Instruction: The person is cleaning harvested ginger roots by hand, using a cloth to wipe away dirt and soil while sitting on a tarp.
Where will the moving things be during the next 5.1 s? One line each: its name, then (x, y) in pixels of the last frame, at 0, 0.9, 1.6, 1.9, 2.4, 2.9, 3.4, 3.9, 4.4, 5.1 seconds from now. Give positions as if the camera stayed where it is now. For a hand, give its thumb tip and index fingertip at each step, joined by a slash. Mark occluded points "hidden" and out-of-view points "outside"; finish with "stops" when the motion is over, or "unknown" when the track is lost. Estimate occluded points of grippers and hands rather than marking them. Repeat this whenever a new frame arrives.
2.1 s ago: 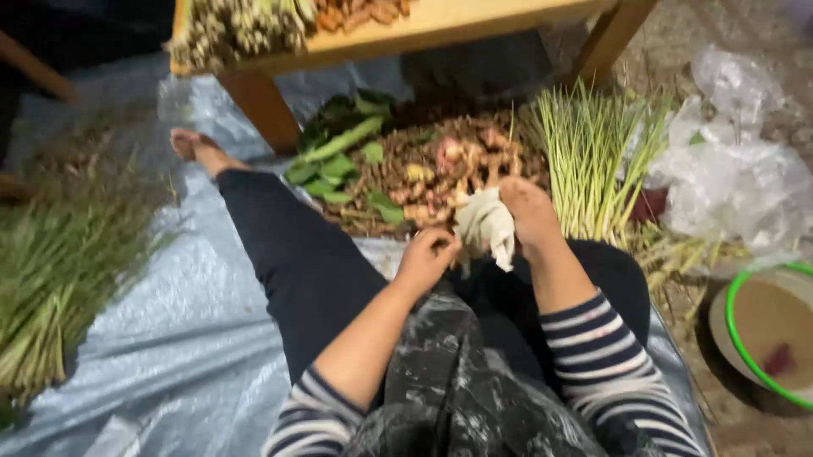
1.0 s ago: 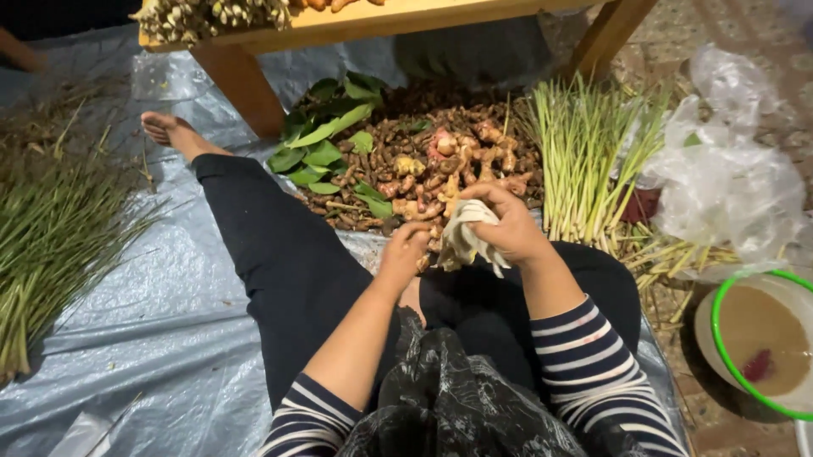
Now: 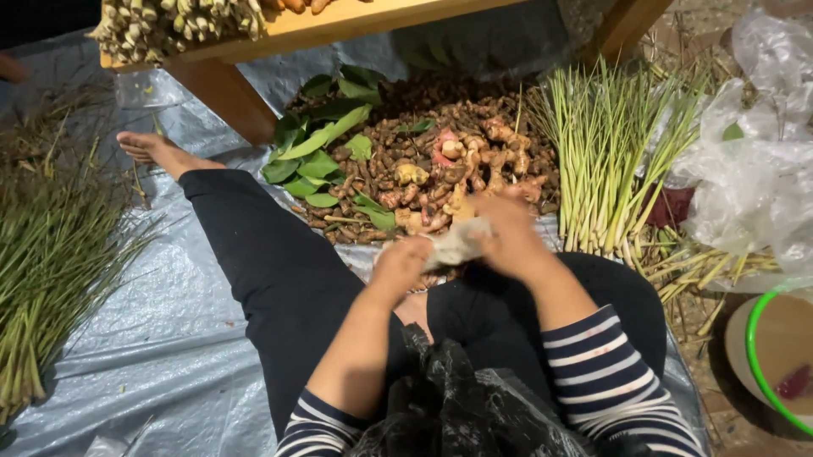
stained white cloth: (455, 246) (551, 210) (527, 208) (529, 208) (460, 236) (459, 275) (471, 244) (457, 269) (438, 238) (429, 243)
pale yellow ginger piece: (410, 174) (410, 174) (424, 185) (404, 197) (429, 250) (441, 264) (426, 240) (434, 245) (427, 258) (416, 257)
left hand: (423, 255)/(428, 250) (416, 216)/(413, 209) (424, 201)/(412, 180) (401, 214)/(387, 190) (439, 267)/(424, 235) (450, 284)/(437, 249) (418, 248)/(412, 231) (426, 250)/(424, 230) (444, 273)/(435, 242) (430, 262)/(416, 236)
right hand: (469, 230)/(470, 207) (600, 189)/(582, 159) (554, 198)/(553, 169) (559, 197)/(557, 168) (475, 249)/(480, 251) (453, 243)/(449, 238) (485, 229)/(473, 224) (458, 238)/(449, 239) (433, 255)/(439, 235) (432, 255)/(427, 251)

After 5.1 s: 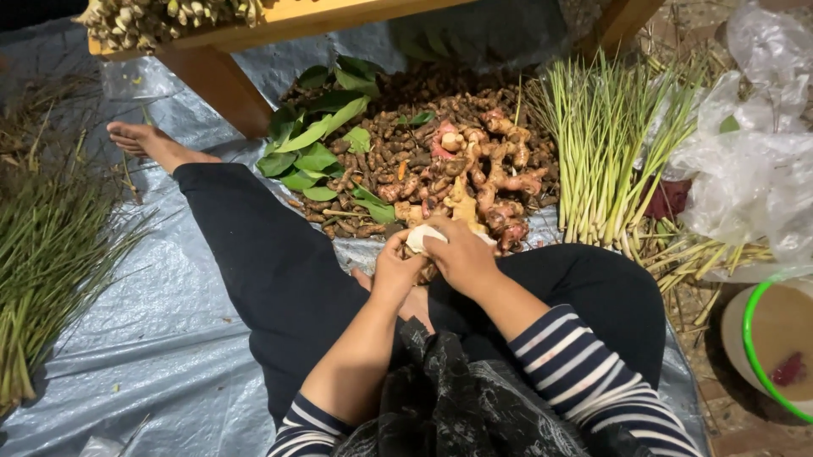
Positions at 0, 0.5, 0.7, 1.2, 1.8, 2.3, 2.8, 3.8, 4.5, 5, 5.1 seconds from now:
stained white cloth: (426, 237) (433, 233) (428, 233) (443, 263) (423, 245) (413, 249) (410, 248) (423, 263) (418, 258) (424, 249) (425, 249)
pale yellow ginger piece: (413, 251) (394, 229) (399, 238) (422, 250) (408, 255) (407, 261) (412, 262) (399, 249) (412, 254) (406, 250) (411, 246)
left hand: (427, 256)/(412, 231) (392, 239)/(378, 223) (394, 239)/(382, 224) (424, 251)/(411, 228) (388, 236)/(408, 233) (389, 237)/(410, 231) (394, 239)/(412, 235) (375, 229)/(397, 231) (395, 233)/(408, 239) (386, 231)/(404, 232) (391, 234)/(409, 238)
right hand: (428, 250)/(424, 246) (444, 246)/(446, 244) (435, 247)/(434, 246) (446, 236)/(445, 239) (440, 251)/(427, 241) (422, 261)/(414, 256) (420, 256)/(408, 242) (436, 247)/(419, 248) (422, 254)/(413, 259) (422, 255)/(407, 256) (411, 260)/(401, 258)

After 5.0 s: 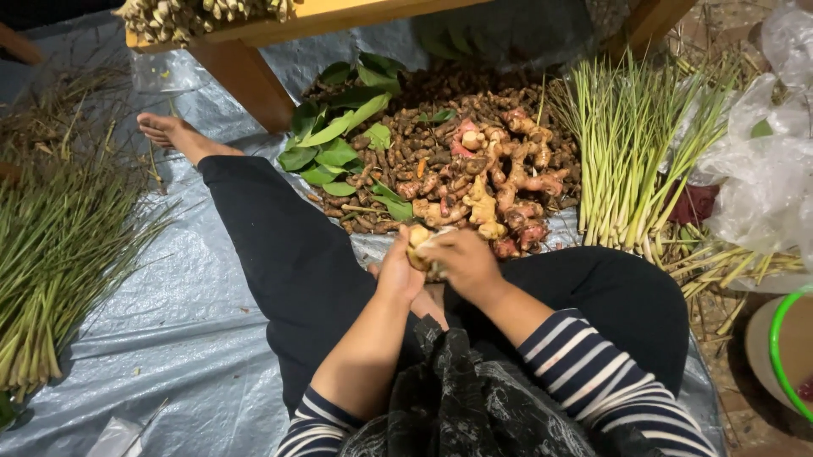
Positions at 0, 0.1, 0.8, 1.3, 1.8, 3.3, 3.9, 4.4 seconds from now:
stained white cloth: (437, 244) (438, 244) (428, 239) (443, 254) (452, 258) (421, 230) (436, 235) (431, 226)
pale yellow ginger piece: (419, 245) (424, 242) (426, 260) (427, 256) (430, 250) (415, 243) (429, 241) (419, 234)
left hand: (399, 226)/(417, 228) (404, 229)/(422, 234) (409, 232)/(426, 239) (410, 233)/(423, 235) (418, 228)/(427, 233) (404, 230)/(418, 219) (430, 242)/(421, 221) (424, 237)/(414, 217)
right hand: (435, 250)/(420, 250) (424, 255)/(415, 252) (429, 249)/(416, 235) (443, 235)/(437, 219) (456, 227)/(454, 219) (431, 246)/(418, 230) (443, 235)/(429, 223) (442, 241)/(431, 225)

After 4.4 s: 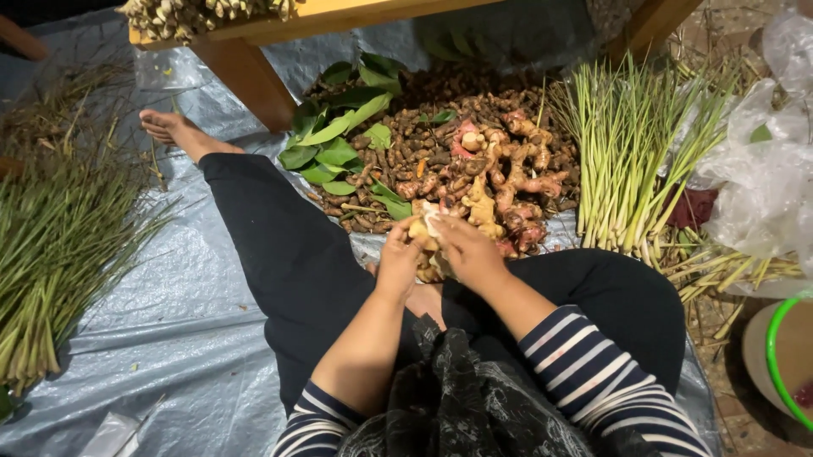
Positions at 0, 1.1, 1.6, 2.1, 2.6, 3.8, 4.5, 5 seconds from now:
stained white cloth: (433, 225) (450, 259) (441, 222) (465, 252) (456, 268) (442, 232) (439, 235) (434, 240)
pale yellow ginger piece: (420, 234) (439, 249) (425, 240) (437, 244) (439, 253) (440, 256) (441, 252) (444, 259)
left hand: (426, 236)/(416, 216) (449, 257)/(433, 235) (431, 244)/(417, 234) (433, 252)/(420, 232) (435, 257)/(427, 232) (428, 250)/(429, 233) (453, 264)/(446, 237) (440, 258)/(440, 242)
right hand: (444, 241)/(432, 224) (459, 235)/(443, 227) (445, 240)/(430, 219) (482, 214)/(471, 207) (455, 232)/(452, 230) (465, 231)/(444, 236) (448, 233)/(437, 225) (447, 237)/(435, 235)

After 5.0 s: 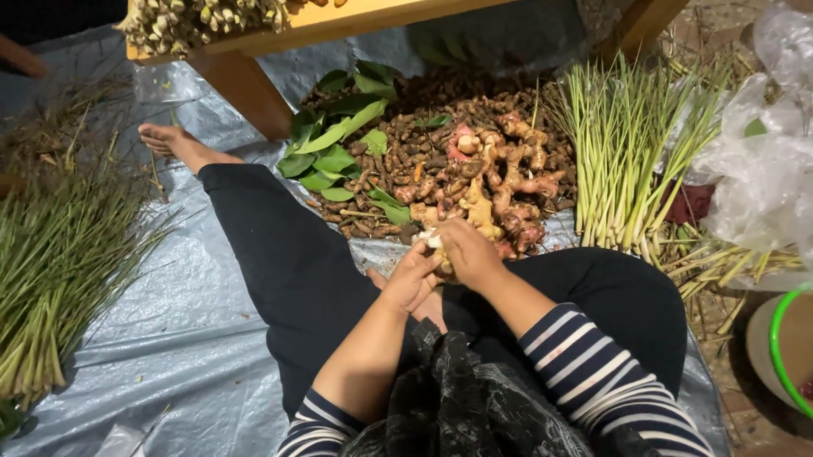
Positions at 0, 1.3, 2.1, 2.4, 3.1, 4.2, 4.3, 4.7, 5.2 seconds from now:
stained white cloth: (431, 240) (431, 222) (433, 227) (444, 220) (412, 225) (445, 242) (451, 244) (434, 228) (464, 230)
pale yellow ginger piece: (441, 259) hidden (437, 249) (423, 227) hidden (431, 236) (427, 232) (427, 244) (435, 236)
left hand: (438, 258)/(437, 242) (423, 243)/(424, 225) (429, 241)/(429, 223) (425, 238)/(423, 218) (417, 239)/(419, 224) (427, 242)/(423, 228) (422, 243)/(417, 231) (438, 248)/(432, 230) (427, 242)/(431, 229)
right hand: (443, 237)/(432, 235) (448, 235)/(441, 226) (444, 238)/(435, 233) (455, 228)/(447, 226) (420, 243)/(411, 227) (453, 217)/(445, 210) (472, 213)/(460, 210) (440, 233)/(434, 220) (491, 205)/(478, 214)

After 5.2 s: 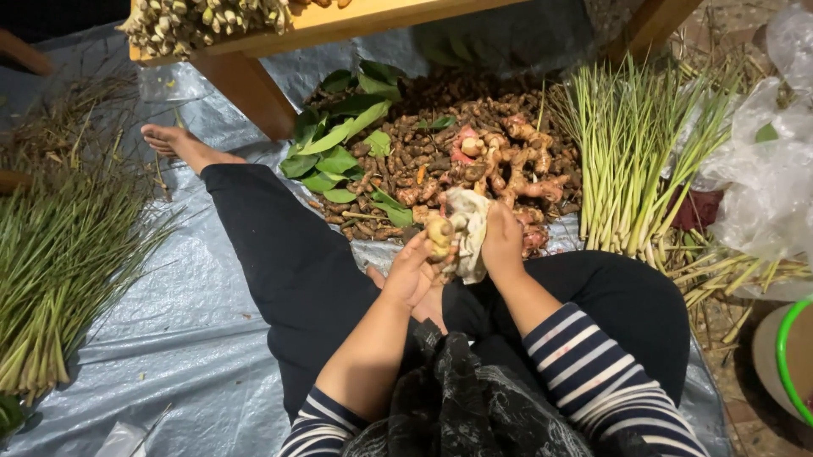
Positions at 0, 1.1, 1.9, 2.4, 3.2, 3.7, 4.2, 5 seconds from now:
stained white cloth: (467, 232) (432, 233) (428, 229) (437, 221) (445, 253) (448, 254) (450, 264) (462, 262)
pale yellow ginger piece: (438, 237) (418, 237) (413, 235) (425, 230) (439, 243) (436, 237) (436, 244) (441, 241)
left hand: (430, 244)/(434, 231) (420, 240)/(421, 224) (422, 240)/(414, 226) (430, 242)/(422, 219) (445, 253)/(432, 230) (438, 251)/(428, 224) (446, 258)/(433, 232) (425, 235)/(431, 227)
right hand: (496, 208)/(482, 216) (441, 249)/(436, 245) (440, 243)/(432, 230) (442, 241)/(438, 227) (452, 234)/(449, 235) (454, 232)/(449, 231) (449, 230)/(447, 238) (470, 220)/(460, 229)

